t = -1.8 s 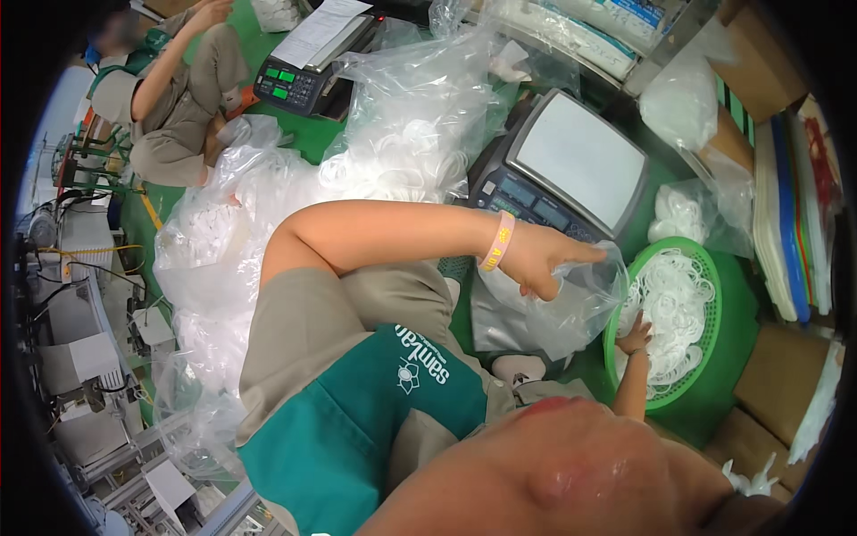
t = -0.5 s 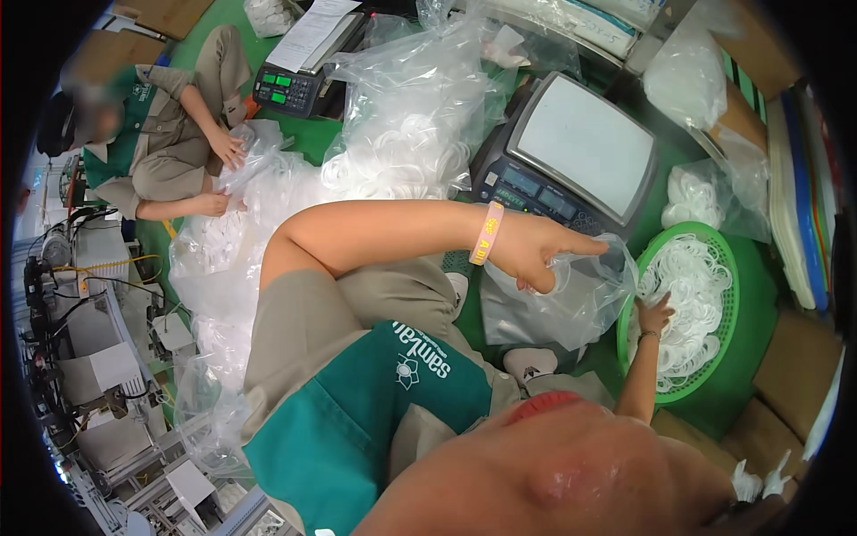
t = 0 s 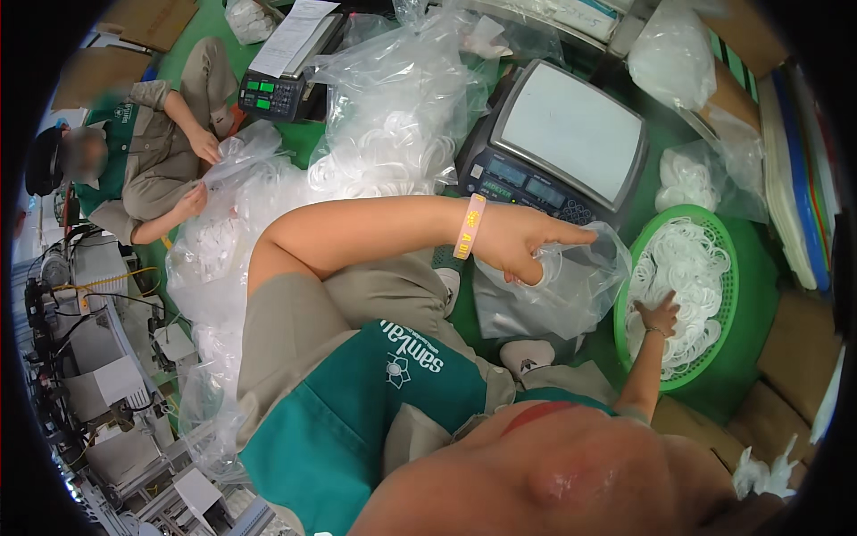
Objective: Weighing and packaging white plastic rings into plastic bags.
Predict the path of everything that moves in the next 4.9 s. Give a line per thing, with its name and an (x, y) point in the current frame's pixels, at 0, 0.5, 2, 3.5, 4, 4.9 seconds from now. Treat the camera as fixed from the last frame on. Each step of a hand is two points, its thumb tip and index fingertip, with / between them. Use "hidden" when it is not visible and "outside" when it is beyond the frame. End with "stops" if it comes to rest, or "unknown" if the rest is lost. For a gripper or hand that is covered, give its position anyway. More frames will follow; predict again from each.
clear plastic bag with white rings: (565, 284) (566, 286) (542, 285) (515, 290) stops
left hand: (524, 272)/(588, 237) (523, 271)/(589, 237) (515, 275)/(569, 256) (485, 340)/(497, 339) (488, 339)/(513, 333) (489, 335)/(523, 325)
right hand: (638, 304)/(675, 291) (666, 307)/(683, 293) (642, 281)/(646, 275) (667, 278)/(668, 273) (651, 276)/(654, 273) (671, 282)/(673, 282)

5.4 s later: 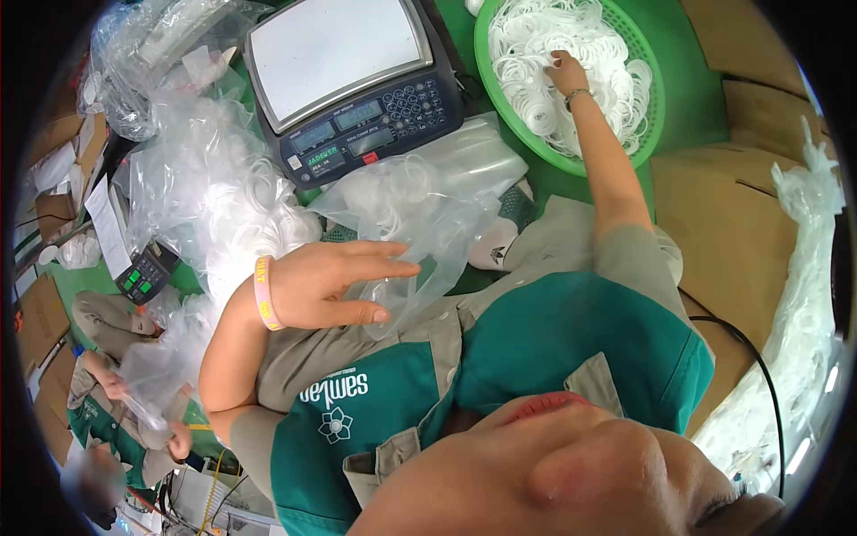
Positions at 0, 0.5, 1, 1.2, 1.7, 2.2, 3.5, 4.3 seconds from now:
clear plastic bag with white rings: (404, 221) (400, 228) (425, 239) stops
stack of flat white plastic rings: hidden (548, 89) (576, 93) (578, 85) (590, 88) (588, 91) (575, 43) (597, 73)
left hand: (381, 320)/(413, 269) (380, 317)/(411, 262) (387, 256)/(412, 201) (460, 142)/(461, 120) (587, 86)/(570, 66) (580, 82)/(583, 55) (572, 34)/(558, 32) (588, 65)/(580, 66)
right hand: (548, 66)/(551, 60) (567, 88)/(567, 86) (587, 93)/(583, 83) (580, 83)/(572, 72) (615, 91)/(608, 84) (605, 87)/(602, 98) (625, 77)/(623, 75) (617, 90)/(612, 90)

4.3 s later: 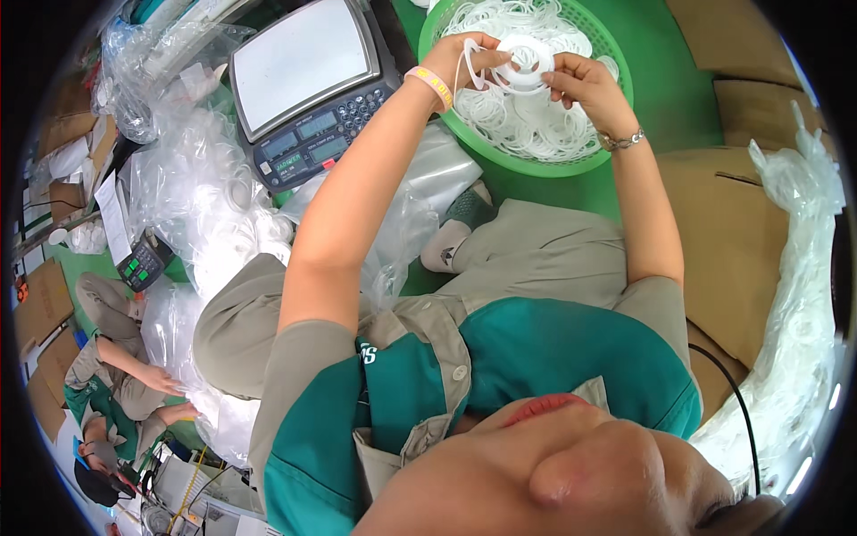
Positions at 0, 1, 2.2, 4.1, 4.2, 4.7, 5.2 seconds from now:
stack of flat white plastic rings: (522, 63) (487, 119) (277, 210) (289, 201) (285, 201) (290, 194) (291, 202)
left hand: (510, 55)/(506, 59) (483, 117)/(492, 101) (265, 209)/(268, 158) (277, 209)/(287, 166) (273, 210)/(284, 166) (274, 213)/(283, 171) (279, 211)/(291, 173)
right hand: (545, 76)/(543, 78) (502, 115)/(502, 126) (572, 101)/(591, 111) (544, 106)/(551, 109) (539, 66)/(533, 66) (545, 105)/(564, 102) (577, 100)/(574, 95)

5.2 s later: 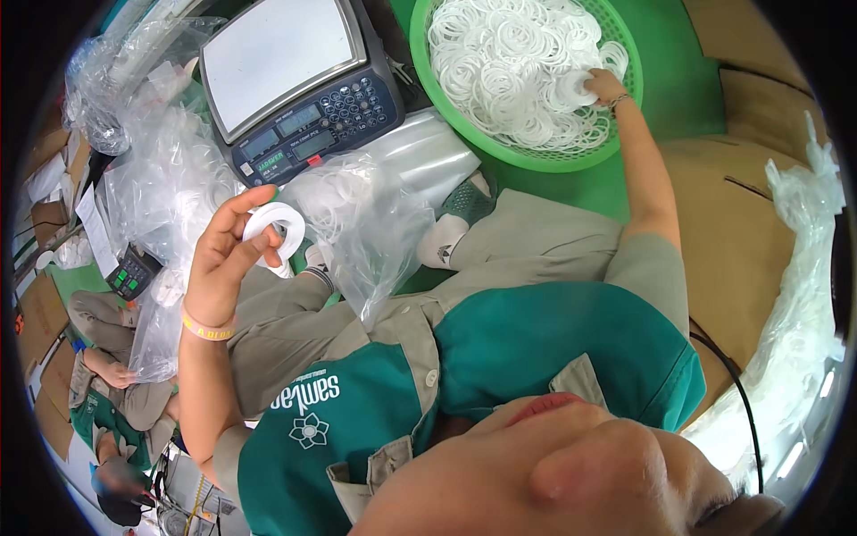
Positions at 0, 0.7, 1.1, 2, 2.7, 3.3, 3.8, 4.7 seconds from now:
stack of flat white plastic rings: (273, 232) (274, 235) (269, 235) (474, 108) (515, 71) (498, 64) (496, 66) (503, 85)
stack of flat white plastic rings: (576, 90) (562, 97) (563, 103) (582, 73) (522, 69) (506, 62) (503, 63) (509, 84)
left hand: (261, 244)/(269, 198) (261, 242)/(269, 197) (260, 241)/(267, 196) (476, 106)/(493, 83) (511, 80)/(519, 78) (519, 83)/(514, 81) (510, 84)/(507, 79) (507, 89)/(508, 95)
right hand: (575, 80)/(572, 74) (560, 97)/(562, 84) (566, 104)/(560, 91) (583, 66)/(580, 47) (532, 85)/(528, 70) (528, 84)/(528, 73) (525, 84)/(524, 78) (519, 81)/(514, 82)

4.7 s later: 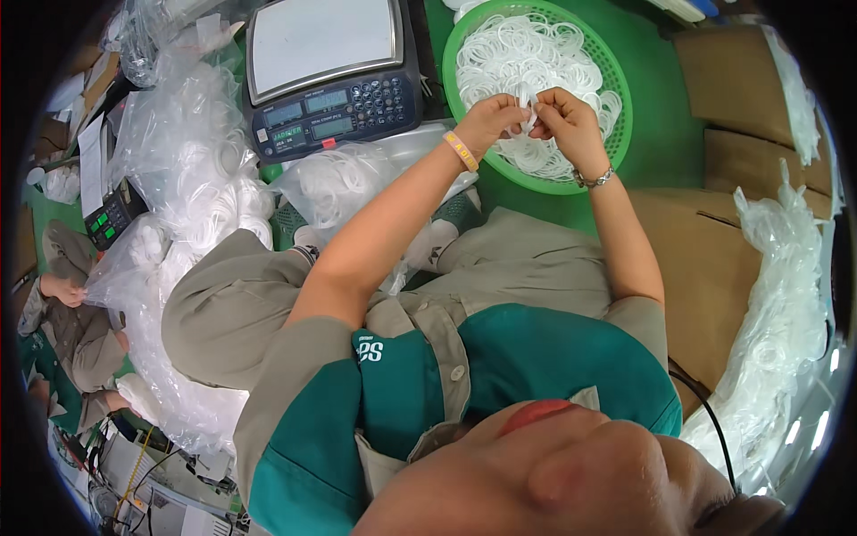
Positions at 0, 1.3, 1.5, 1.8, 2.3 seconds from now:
stack of flat white plastic rings: (524, 106) (502, 95) (504, 92) (521, 100) (518, 98)
stack of flat white plastic rings: (529, 106) (550, 100) (557, 100) (541, 105) (543, 105)
left hand: (527, 110)/(525, 115) (507, 94)/(511, 98) (518, 85)/(513, 87) (514, 98)/(512, 103) (504, 91)/(512, 97)
right hand: (538, 104)/(533, 105) (556, 97)/(556, 97) (564, 98)/(564, 97) (551, 99)/(545, 98) (548, 97)/(542, 97)

